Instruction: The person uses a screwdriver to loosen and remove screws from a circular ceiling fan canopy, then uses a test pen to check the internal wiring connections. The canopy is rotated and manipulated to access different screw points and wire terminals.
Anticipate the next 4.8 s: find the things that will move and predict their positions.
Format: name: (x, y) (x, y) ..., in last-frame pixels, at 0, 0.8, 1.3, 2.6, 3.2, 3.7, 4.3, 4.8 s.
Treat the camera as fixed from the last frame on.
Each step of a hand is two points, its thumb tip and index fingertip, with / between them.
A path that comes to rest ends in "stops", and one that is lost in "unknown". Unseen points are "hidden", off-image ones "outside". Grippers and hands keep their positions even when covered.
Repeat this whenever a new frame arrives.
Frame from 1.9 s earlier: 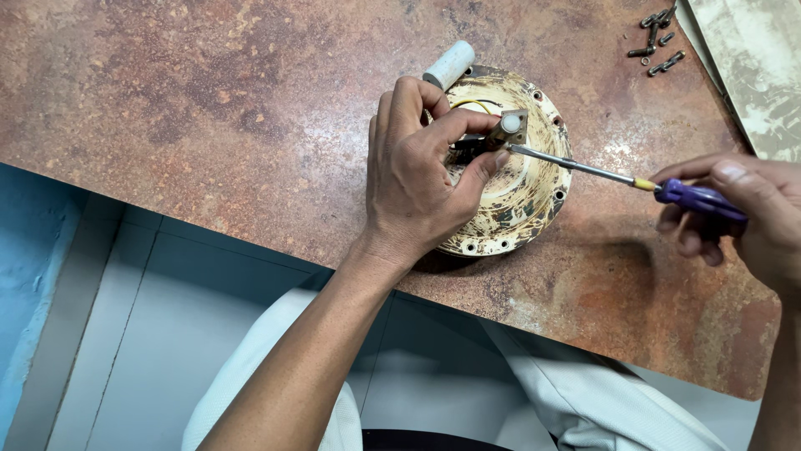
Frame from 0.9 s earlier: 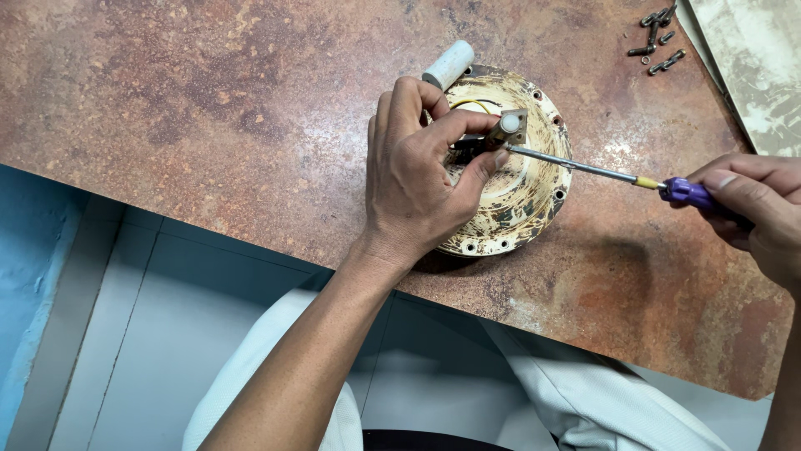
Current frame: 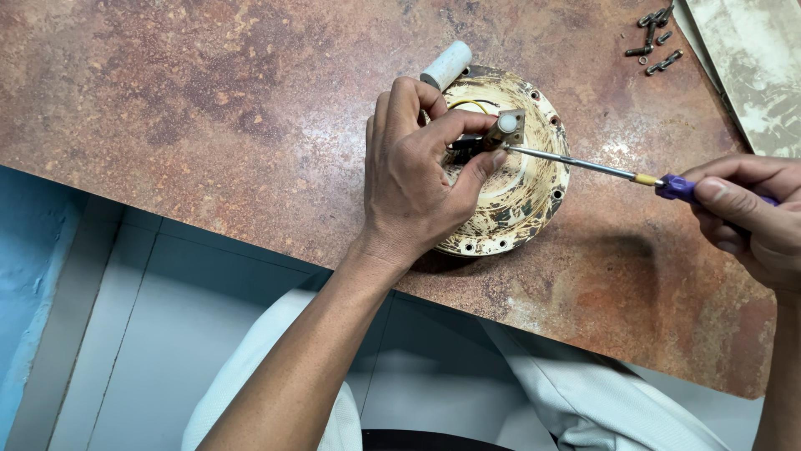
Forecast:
right hand: (707, 181)/(685, 186) (700, 180)/(680, 184) (710, 170)/(672, 188) (686, 198)/(672, 196) (698, 182)/(672, 190) (707, 183)/(719, 188) (712, 170)/(677, 206) (684, 191)/(680, 178)

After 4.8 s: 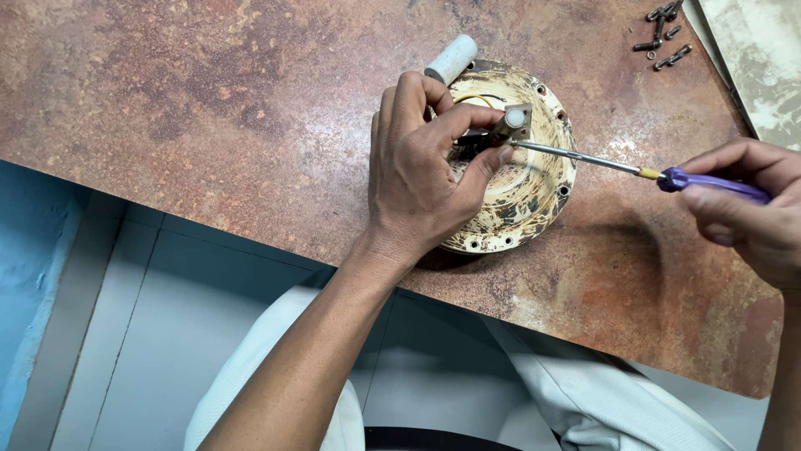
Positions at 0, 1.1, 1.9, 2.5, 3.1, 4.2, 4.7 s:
purple-handled screwdriver: (650, 173) (644, 178) (611, 137) (563, 133) (680, 118) (692, 123) (685, 123)
small dark screw: (512, 143) hidden hidden (502, 150) (604, 132) (614, 162) (614, 162)
left hand: (514, 153)/(495, 123) (516, 154)/(495, 123) (464, 162)/(481, 126) (468, 159)/(483, 123) (463, 164)/(481, 123) (446, 153)/(471, 101) (434, 127)/(460, 79)
right hand: (690, 187)/(686, 174) (669, 205)/(685, 178) (543, 167)/(552, 163) (514, 158)/(519, 145) (614, 142)/(618, 134) (660, 159)/(650, 146) (652, 157)/(642, 144)

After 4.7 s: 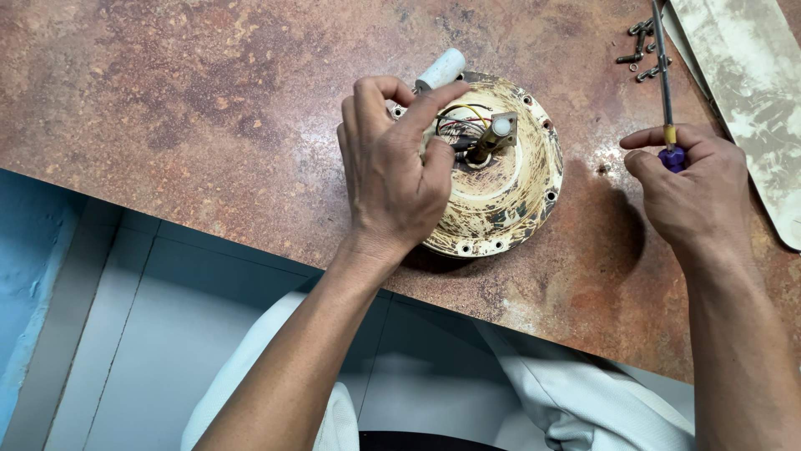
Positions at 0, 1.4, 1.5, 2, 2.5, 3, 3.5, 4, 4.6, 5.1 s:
purple-handled screwdriver: (670, 132) (658, 134) (657, 134) (648, 135) (603, 147) (582, 146) (570, 157) (579, 146) (619, 135) (619, 167)
white cylindrical capacitor: (441, 71) (404, 89) (400, 97) (390, 101) stops
wired terminal block: (506, 128) (489, 114) (490, 114) (482, 109) (455, 92) (461, 102) (450, 112) (422, 105) (446, 97) (439, 91)
left hand: (427, 136)/(452, 90) (439, 126)/(435, 98) (449, 124)/(437, 85) (446, 131)/(445, 115) (462, 114)/(428, 115) (453, 114)/(434, 52) (449, 130)/(436, 94) (429, 124)/(419, 76) (435, 130)/(411, 73) (496, 153)/(475, 126)
right hand: (639, 165)/(629, 152) (631, 160)/(623, 153) (631, 160)/(622, 155) (619, 160)/(611, 156) (592, 179)/(601, 147) (586, 183)/(601, 143) (580, 193)/(591, 153) (585, 178)/(599, 141) (624, 158)/(631, 132) (634, 180)/(634, 170)

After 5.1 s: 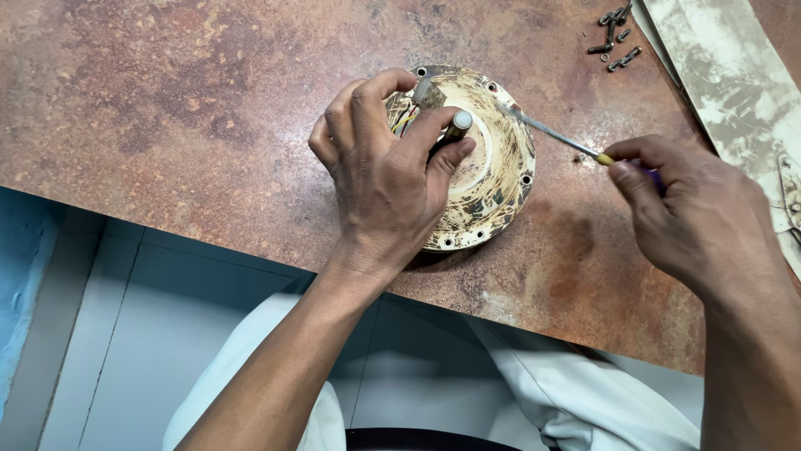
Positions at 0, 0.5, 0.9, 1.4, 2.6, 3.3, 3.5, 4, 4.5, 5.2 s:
purple-handled screwdriver: (603, 159) (619, 171) (614, 170) (600, 194) (629, 179) (595, 158) (577, 191) (623, 165) (633, 176) (599, 179)
round cream fan motor housing: (444, 158) (408, 152) (415, 153) (417, 151) (421, 150) (421, 155) (421, 155) (417, 152) (416, 152) (409, 155)
left hand: (477, 148)/(455, 122) (430, 125)/(416, 110) (443, 127)/(419, 111) (453, 129)/(424, 115) (453, 125)/(429, 100) (395, 106)/(349, 64) (406, 148)/(378, 86) (434, 144)/(423, 114) (435, 134)/(427, 113) (447, 137)/(425, 115)
right hand: (618, 173)/(619, 162) (627, 179)/(652, 167) (623, 168)/(644, 157) (609, 209)/(639, 216) (642, 194)/(662, 186) (606, 183)/(610, 187) (580, 207)/(582, 190) (626, 174)/(646, 161) (619, 176)/(666, 148) (598, 189)/(642, 157)

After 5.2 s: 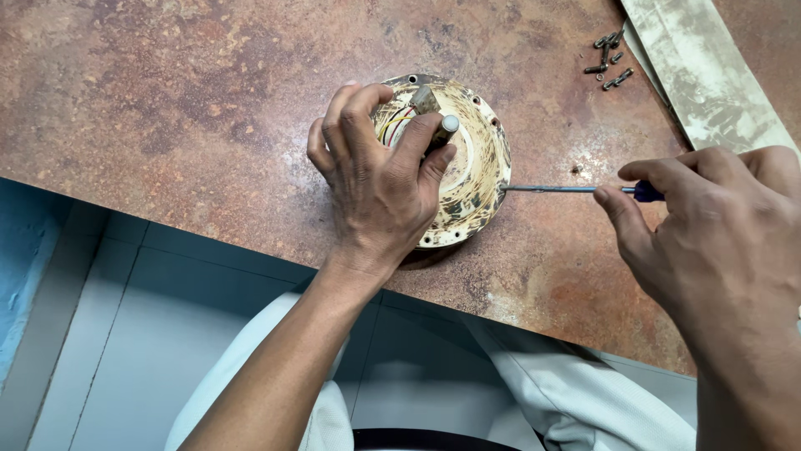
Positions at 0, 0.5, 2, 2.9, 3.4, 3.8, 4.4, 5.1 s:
purple-handled screwdriver: (606, 189) (606, 182) (655, 165) (646, 165) (659, 156) (648, 160) (651, 158) (638, 172)
round cream fan motor housing: (425, 162) (425, 156) (444, 162) stops
white cylindrical capacitor: hidden hidden hidden (394, 223) (409, 225) (423, 227) hidden hidden
wired terminal block: (424, 100) (424, 100) (431, 113) (418, 141) (424, 133) (429, 127) (437, 116) hidden
left hand: (461, 146)/(439, 124) (466, 144)/(439, 128) (477, 150)/(430, 137) (351, 96)/(326, 51) (460, 134)/(468, 81) (461, 134)/(462, 121) (402, 107)/(339, 31) (491, 153)/(485, 112)
right hand: (605, 198)/(647, 168) (603, 193)/(656, 190) (658, 185)/(688, 167) (639, 188)/(683, 166) (650, 172)/(697, 154) (647, 177)/(690, 158) (648, 179)/(691, 159) (628, 178)/(675, 160)

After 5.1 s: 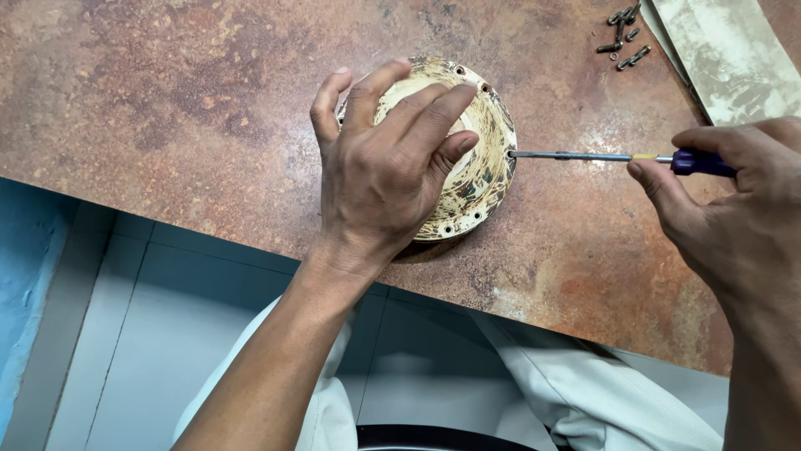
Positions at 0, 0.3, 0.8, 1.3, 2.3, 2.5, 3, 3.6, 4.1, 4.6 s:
purple-handled screwdriver: (642, 157) (633, 165) (622, 157) (633, 142) (554, 210) (547, 214) (596, 188) (584, 197) (574, 206) (612, 178)
left hand: (478, 140)/(471, 96) (466, 113)/(473, 111) (479, 123)/(489, 115) (464, 120)/(469, 112) (467, 126)/(454, 90) (468, 126)/(454, 100) (469, 129)/(450, 105) (478, 134)/(457, 112) (478, 135)/(457, 119) (465, 129)/(449, 104)
right hand: (631, 163)/(684, 143) (634, 179)/(665, 165) (620, 171)/(662, 166) (649, 164)/(698, 133) (562, 259)/(553, 246) (546, 261)/(537, 247) (595, 224)/(600, 197) (639, 241)/(579, 222) (614, 255)/(578, 259) (587, 217)/(585, 196)

